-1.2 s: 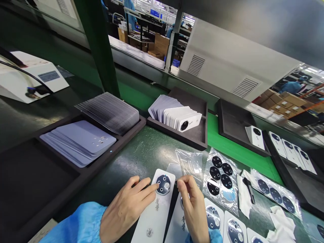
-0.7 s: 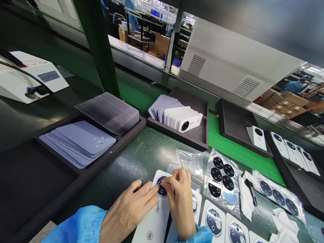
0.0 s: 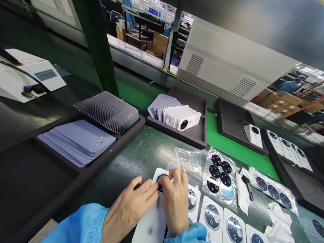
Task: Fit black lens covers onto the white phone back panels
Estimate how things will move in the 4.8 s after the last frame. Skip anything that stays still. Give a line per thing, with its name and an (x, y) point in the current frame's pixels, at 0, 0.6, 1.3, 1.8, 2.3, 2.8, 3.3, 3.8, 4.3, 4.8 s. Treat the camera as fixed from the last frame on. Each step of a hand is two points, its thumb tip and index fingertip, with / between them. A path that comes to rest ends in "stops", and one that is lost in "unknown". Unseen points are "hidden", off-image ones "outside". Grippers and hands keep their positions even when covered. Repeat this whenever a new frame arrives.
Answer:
small black tool: hidden (196, 185) hidden hidden hidden hidden hidden hidden hidden (217, 198)
left hand: (152, 193)/(156, 196) (153, 196)/(158, 198) (188, 222)/(191, 223) (191, 226)/(191, 221) (190, 222)/(191, 221) (189, 221)/(190, 222) (187, 211)/(188, 212) (185, 214)/(187, 212) (184, 215)/(186, 213) (180, 214)/(185, 215)
right hand: (167, 176)/(161, 182) (197, 185)/(191, 186) (210, 217)/(207, 225) (200, 205)/(193, 207) (200, 203)/(193, 207) (199, 200)/(194, 205) (201, 197)/(196, 199) (195, 194)/(188, 199) (198, 194)/(191, 199) (219, 199)/(214, 203)

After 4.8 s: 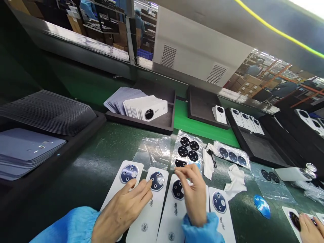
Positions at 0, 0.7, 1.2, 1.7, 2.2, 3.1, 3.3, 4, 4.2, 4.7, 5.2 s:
small black tool: (175, 169) (201, 201) (189, 197) (181, 194) (181, 193) (197, 183) (201, 189) (185, 185) hidden hidden hidden
left hand: (139, 193)/(149, 193) (177, 211)/(179, 210) (178, 212)/(179, 207) (179, 214)/(179, 208) (179, 215)/(179, 209) (177, 208)/(179, 206) (177, 204)/(178, 203) (174, 201)/(178, 199) stops
right hand: (176, 170)/(172, 175) (205, 200)/(201, 201) (192, 196)/(189, 199) (188, 190)/(182, 195) (189, 189)/(183, 194) (203, 187)/(196, 183) (201, 187)/(198, 186) (186, 184)/(185, 188) (182, 182)/(178, 187) stops

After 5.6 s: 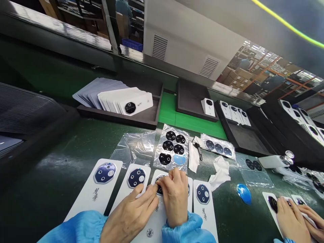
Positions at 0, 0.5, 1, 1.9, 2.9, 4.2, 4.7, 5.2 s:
small black tool: hidden (220, 199) (209, 200) hidden hidden hidden hidden hidden
left hand: (151, 198)/(156, 196) (149, 198)/(158, 201) (179, 214)/(182, 208) (183, 216)/(183, 209) (181, 217)/(182, 209) (177, 203)/(179, 201) stops
right hand: (165, 175)/(160, 183) (224, 205)/(220, 198) (213, 201)/(210, 194) (192, 193)/(186, 196) (191, 191)/(186, 195) (189, 185)/(186, 189) (189, 184)/(184, 189) (188, 183)/(184, 189)

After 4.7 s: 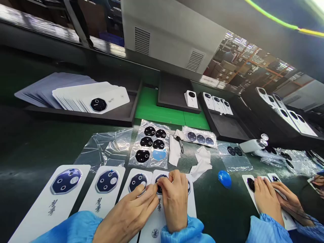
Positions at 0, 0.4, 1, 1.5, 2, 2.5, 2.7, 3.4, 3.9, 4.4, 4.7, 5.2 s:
small black tool: hidden hidden (208, 197) (204, 194) (193, 193) (184, 192) (185, 192) (198, 185) (183, 186) (184, 184) (181, 185) (193, 172)
left hand: (148, 202)/(155, 197) (150, 201)/(155, 198) (162, 208)/(169, 206) (182, 210)/(184, 206) (185, 212)/(184, 206) (181, 211)/(183, 205) (182, 209)/(183, 204) (174, 201)/(182, 204) (178, 202)/(180, 200) (177, 202)/(179, 200) (177, 203)/(179, 200) (177, 204)/(178, 202)
right hand: (166, 177)/(160, 184) (164, 177)/(160, 184) (211, 194)/(209, 189) (208, 192)/(205, 187) unknown

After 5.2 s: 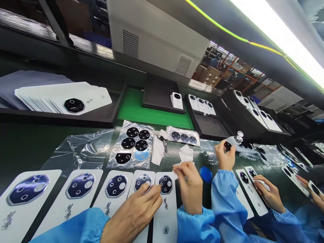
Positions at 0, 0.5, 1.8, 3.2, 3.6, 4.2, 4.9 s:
small black tool: (173, 168) hidden (171, 148) stops
blue protective film: (165, 184) (165, 184) (164, 184) hidden hidden (110, 219) outside
blue protective film: (143, 183) (143, 183) (143, 183) (142, 182) (142, 183) outside outside
left hand: (155, 200)/(157, 198) (153, 203)/(157, 198) (162, 224)/(167, 208) (121, 224)/(144, 218) (125, 222)/(142, 224) (106, 215)/(120, 231) (77, 233)/(100, 227)
right hand: (175, 166)/(170, 170) (172, 155)/(165, 148) (161, 173)/(160, 169) (146, 171)/(141, 171) (145, 173)/(138, 174) (117, 236)/(115, 231) (117, 173)/(108, 174)

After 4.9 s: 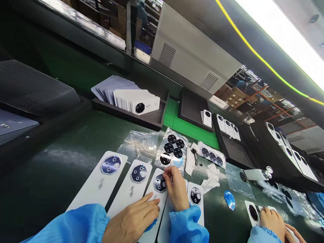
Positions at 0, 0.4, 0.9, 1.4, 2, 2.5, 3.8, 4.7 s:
blue protective film: (150, 225) (152, 224) (152, 225) (151, 224) (151, 224) (151, 224) (135, 207) (116, 218)
blue protective film: (150, 225) (152, 225) (152, 225) (152, 224) (152, 224) (152, 224) (139, 206) (122, 217)
blue protective film: (160, 183) (160, 183) (160, 183) (160, 183) (160, 182) (161, 182) (145, 205) (120, 217)
left hand: (149, 214)/(164, 215) (152, 214)/(163, 213) (150, 211)/(162, 212) (151, 215)/(162, 212) (151, 212)/(164, 209) (148, 211)/(162, 210) (142, 190)/(149, 210) (113, 207)/(132, 199)
right hand: (166, 175)/(162, 174) (164, 176)/(161, 174) (167, 196)/(162, 194) (164, 179)/(163, 176) (165, 178)/(165, 178) (165, 180)/(165, 182) (150, 201)/(158, 218) (143, 167)/(138, 164)

